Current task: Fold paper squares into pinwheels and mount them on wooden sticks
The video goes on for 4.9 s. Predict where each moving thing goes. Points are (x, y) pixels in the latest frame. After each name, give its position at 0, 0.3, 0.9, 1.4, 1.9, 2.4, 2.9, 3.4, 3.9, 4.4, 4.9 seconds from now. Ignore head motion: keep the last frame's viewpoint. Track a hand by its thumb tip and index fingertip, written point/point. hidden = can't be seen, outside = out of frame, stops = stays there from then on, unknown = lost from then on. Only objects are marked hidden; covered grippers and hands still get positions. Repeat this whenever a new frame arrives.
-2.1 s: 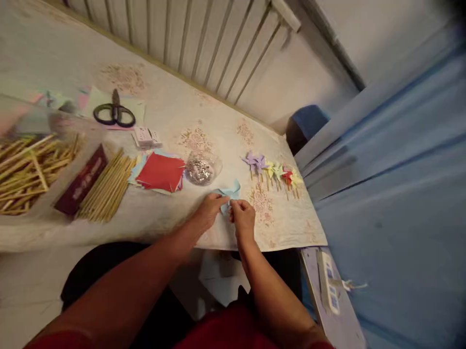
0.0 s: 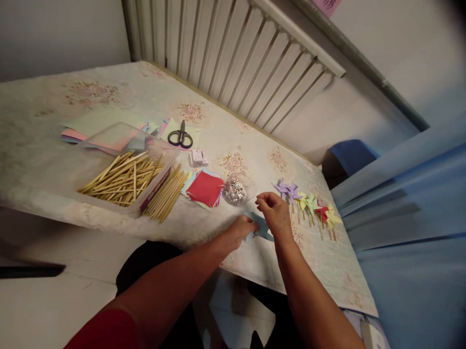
right hand: (259, 199)/(257, 200) (246, 190)/(243, 192) (231, 192)/(232, 194) (228, 190)/(231, 194) (228, 190)/(229, 194) (229, 188)/(228, 191) (230, 188)/(230, 191) (271, 198)/(272, 201) (269, 238)/(267, 240) (264, 234)/(262, 233) (265, 234)/(261, 233)

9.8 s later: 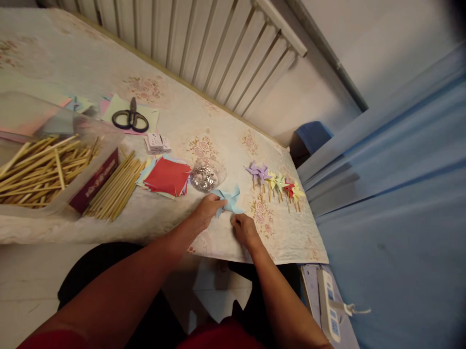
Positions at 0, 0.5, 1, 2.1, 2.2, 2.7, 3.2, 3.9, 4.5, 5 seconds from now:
right hand: (236, 222)/(232, 226) (237, 223)/(234, 227) (238, 222)/(234, 225) (251, 212)/(249, 214) (248, 208)/(245, 210) (233, 205)/(230, 207) (233, 205)/(230, 207) (231, 205)/(229, 209) stops

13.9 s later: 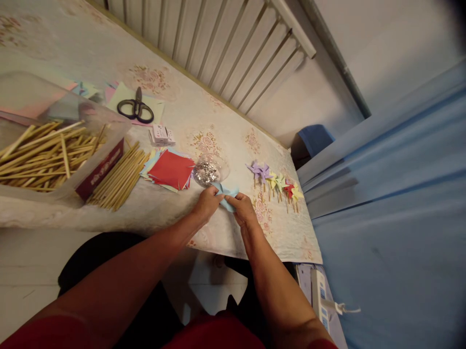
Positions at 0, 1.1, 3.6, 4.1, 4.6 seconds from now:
right hand: (225, 196)/(225, 196) (228, 199)/(230, 200) (124, 202)/(120, 203) (108, 216)/(108, 217) (225, 278)/(217, 290)

